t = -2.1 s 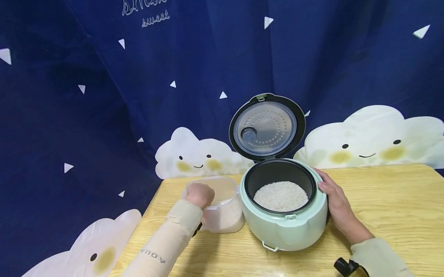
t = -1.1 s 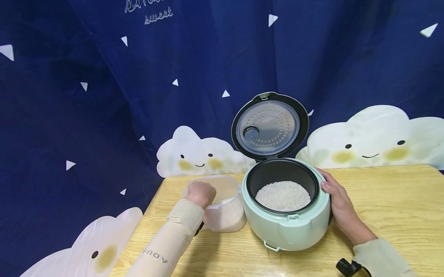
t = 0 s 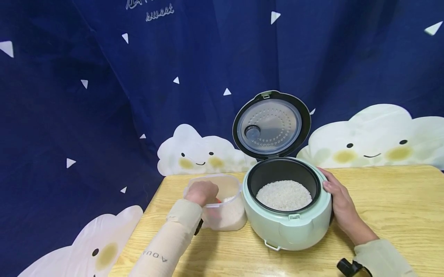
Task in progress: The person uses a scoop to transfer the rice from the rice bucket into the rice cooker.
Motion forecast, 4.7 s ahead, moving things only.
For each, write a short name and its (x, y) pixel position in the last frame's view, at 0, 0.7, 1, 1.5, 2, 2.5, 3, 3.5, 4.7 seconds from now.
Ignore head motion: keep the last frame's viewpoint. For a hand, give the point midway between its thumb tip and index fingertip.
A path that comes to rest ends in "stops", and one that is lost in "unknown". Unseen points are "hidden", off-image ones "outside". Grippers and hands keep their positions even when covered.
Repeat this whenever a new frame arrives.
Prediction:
pink plastic rice scoop: (216, 205) (217, 213) (220, 213) (222, 212) (226, 210) (228, 203) (224, 196) (223, 190) (219, 185)
left hand: (216, 204) (219, 203) (221, 203) (222, 204) (222, 202) (220, 200) (216, 197) (212, 192) (206, 187)

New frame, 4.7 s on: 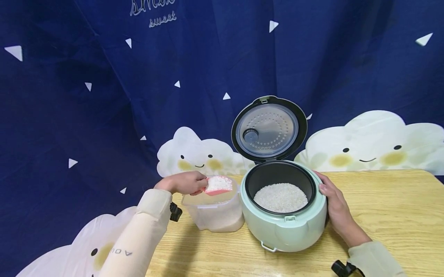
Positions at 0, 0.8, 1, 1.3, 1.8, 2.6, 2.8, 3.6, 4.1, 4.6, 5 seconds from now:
pink plastic rice scoop: (218, 186) (219, 177) (225, 175) (237, 174) (254, 172) (258, 171) (260, 172) (259, 171) (245, 172) (223, 174) (212, 181)
left hand: (205, 188) (206, 180) (213, 177) (225, 175) (240, 171) (246, 168) (249, 168) (248, 169) (232, 170) (210, 173) (198, 181)

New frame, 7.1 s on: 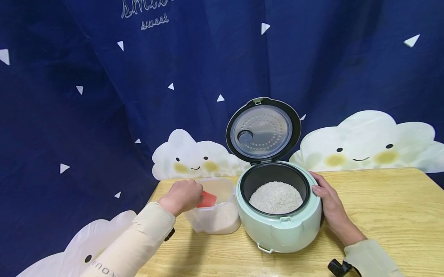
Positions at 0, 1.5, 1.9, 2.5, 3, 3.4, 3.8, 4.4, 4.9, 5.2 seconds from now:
pink plastic rice scoop: (206, 200) (205, 212) (206, 212) (208, 212) (210, 212) (211, 212) (214, 211) (216, 213) (219, 212) (220, 211)
left hand: (198, 198) (205, 203) (204, 200) (209, 206) (209, 206) (210, 206) (212, 208) (209, 209) (216, 210) (219, 209)

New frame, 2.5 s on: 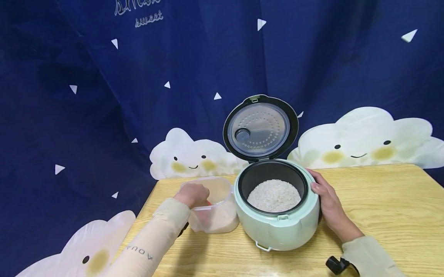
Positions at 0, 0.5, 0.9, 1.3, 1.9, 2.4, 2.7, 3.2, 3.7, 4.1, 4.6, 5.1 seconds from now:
pink plastic rice scoop: (206, 211) (208, 211) (209, 211) (212, 210) (214, 212) (217, 211) (218, 210) (222, 207) (218, 201) (217, 197) (216, 196) (215, 194)
left hand: (207, 205) (207, 205) (209, 205) (211, 207) (207, 208) (214, 209) (217, 208) (215, 207) (210, 202) (206, 200) stops

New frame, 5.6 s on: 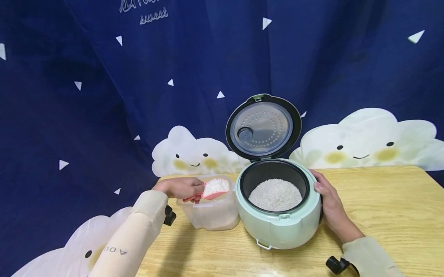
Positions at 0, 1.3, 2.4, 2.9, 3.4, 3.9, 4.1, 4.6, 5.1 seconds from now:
pink plastic rice scoop: (215, 189) (239, 173) (246, 169) (253, 167) (246, 166) (220, 164) (213, 169) (202, 177) (205, 187)
left hand: (203, 195) (225, 175) (234, 168) (241, 168) (231, 169) (207, 171) (200, 175) (192, 181) (193, 188)

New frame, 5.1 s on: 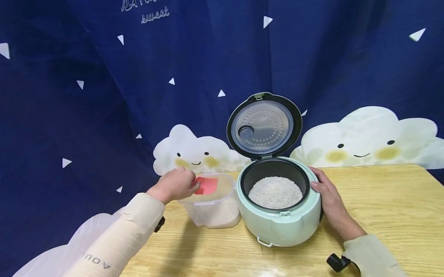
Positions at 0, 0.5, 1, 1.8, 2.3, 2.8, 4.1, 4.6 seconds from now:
pink plastic rice scoop: (206, 185) (206, 194) (205, 198) (203, 209) (204, 208) (211, 201) stops
left hand: (194, 186) (199, 191) (201, 194) (204, 200) (205, 199) (207, 197) (210, 198) (211, 198)

